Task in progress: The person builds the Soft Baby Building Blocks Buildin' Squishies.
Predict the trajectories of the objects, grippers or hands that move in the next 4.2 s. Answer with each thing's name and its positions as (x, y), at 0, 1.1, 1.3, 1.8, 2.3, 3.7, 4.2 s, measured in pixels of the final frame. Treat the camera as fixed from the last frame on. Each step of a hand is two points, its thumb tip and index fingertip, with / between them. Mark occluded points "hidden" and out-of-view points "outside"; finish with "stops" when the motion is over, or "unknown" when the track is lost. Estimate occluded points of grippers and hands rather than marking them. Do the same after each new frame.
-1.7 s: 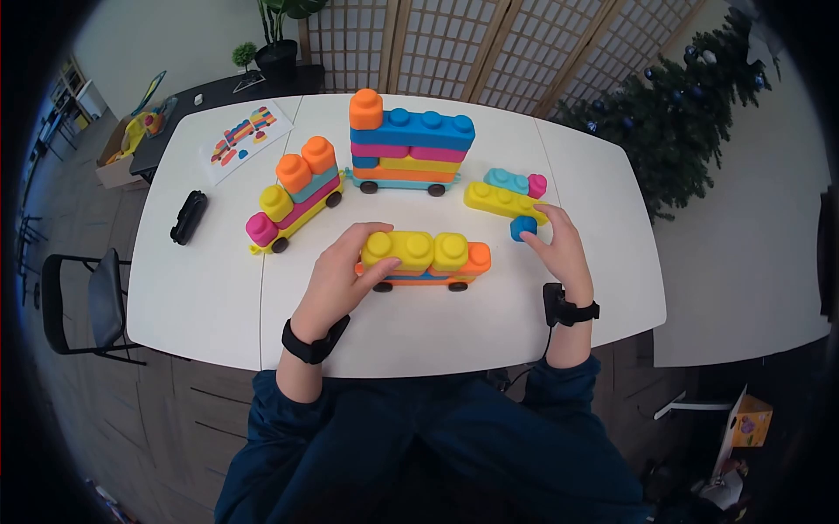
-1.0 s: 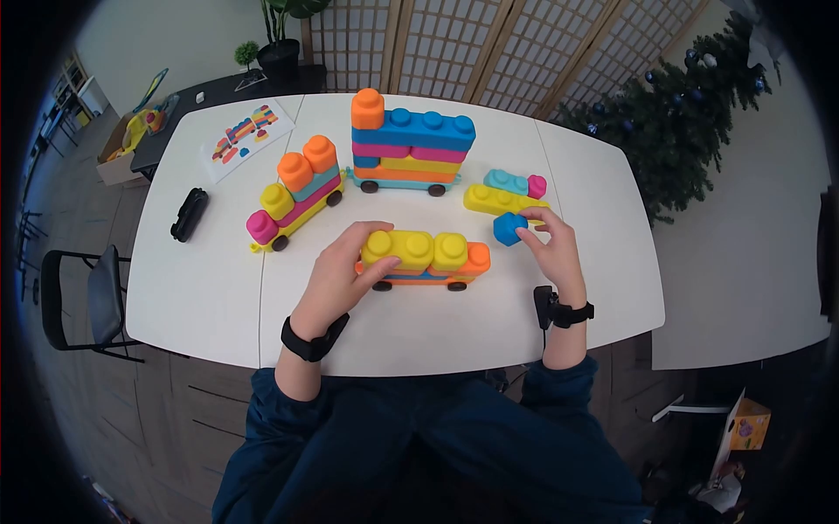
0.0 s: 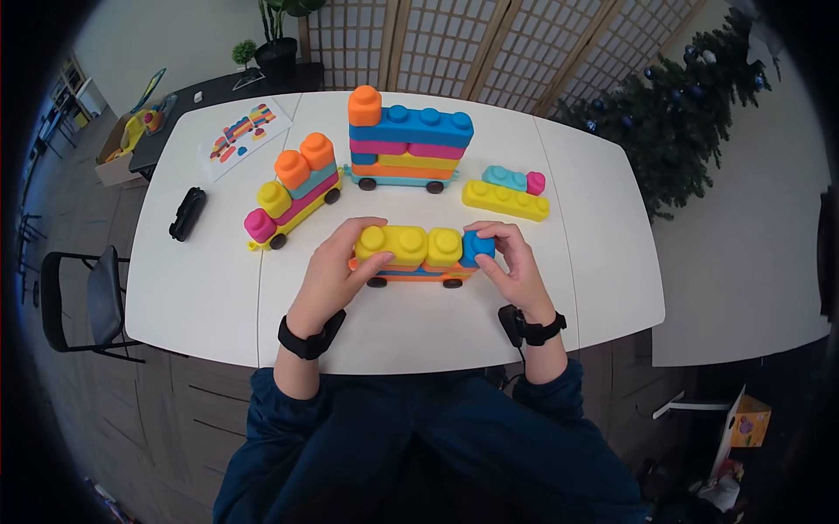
long yellow four-stud block: (505, 200) (509, 200) (501, 187) (429, 226) (429, 231) (428, 222) (428, 221)
left hand: (391, 252)/(380, 221) (389, 252)/(381, 221) (388, 253)/(380, 218) (368, 230)/(359, 192) (369, 231)/(363, 201) (376, 225)/(368, 196) (379, 225)/(370, 194)
right hand: (475, 255)/(478, 232) (539, 198)/(549, 191) (539, 191)/(550, 184) (483, 225)/(496, 209) (482, 229)/(492, 213) (476, 220)/(485, 205) (488, 218)/(486, 199)

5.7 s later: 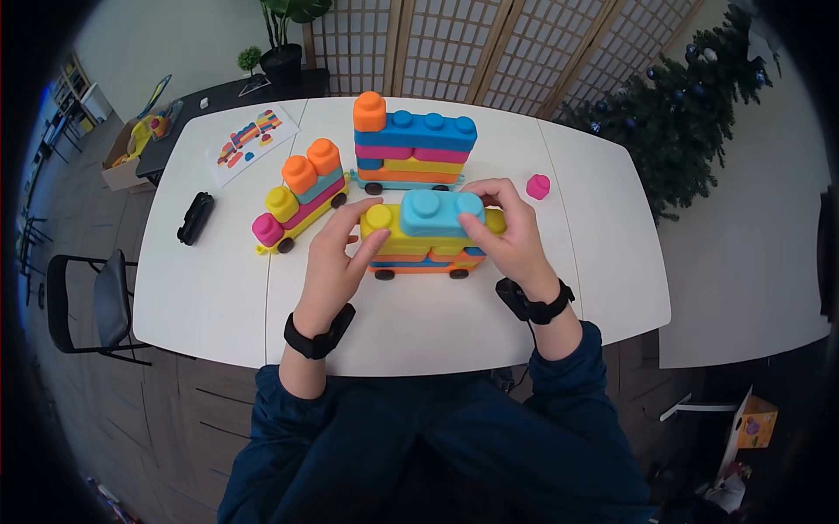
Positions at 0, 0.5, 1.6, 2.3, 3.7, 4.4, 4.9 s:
orange toy wagon stacked with blocks: (423, 259) (423, 260) (423, 259) (423, 260) (513, 221) stops
small blue single-stud block: (476, 252) (476, 252) (476, 252) (476, 252) (552, 235) stops
long yellow four-stud block: (431, 237) (431, 237) (431, 237) (431, 237) (533, 198) stops
light blue two-stud block: (442, 214) (442, 214) (441, 215) (441, 215) (547, 174) stops
small pink single-stud block: (537, 186) (537, 186) (535, 173) (500, 217) (576, 207) stops
left hand: (384, 227)/(377, 198) (382, 228)/(377, 198) (382, 228)/(377, 199) (386, 228)/(378, 197) (522, 160)/(504, 134) (484, 205)/(474, 148) (104, 352)/(94, 340)
right hand: (457, 214)/(469, 191) (458, 218)/(469, 196) (533, 177)/(542, 161) (491, 233)/(495, 194) (530, 246)/(544, 227) (557, 256)/(576, 233) (679, 327)/(675, 321)

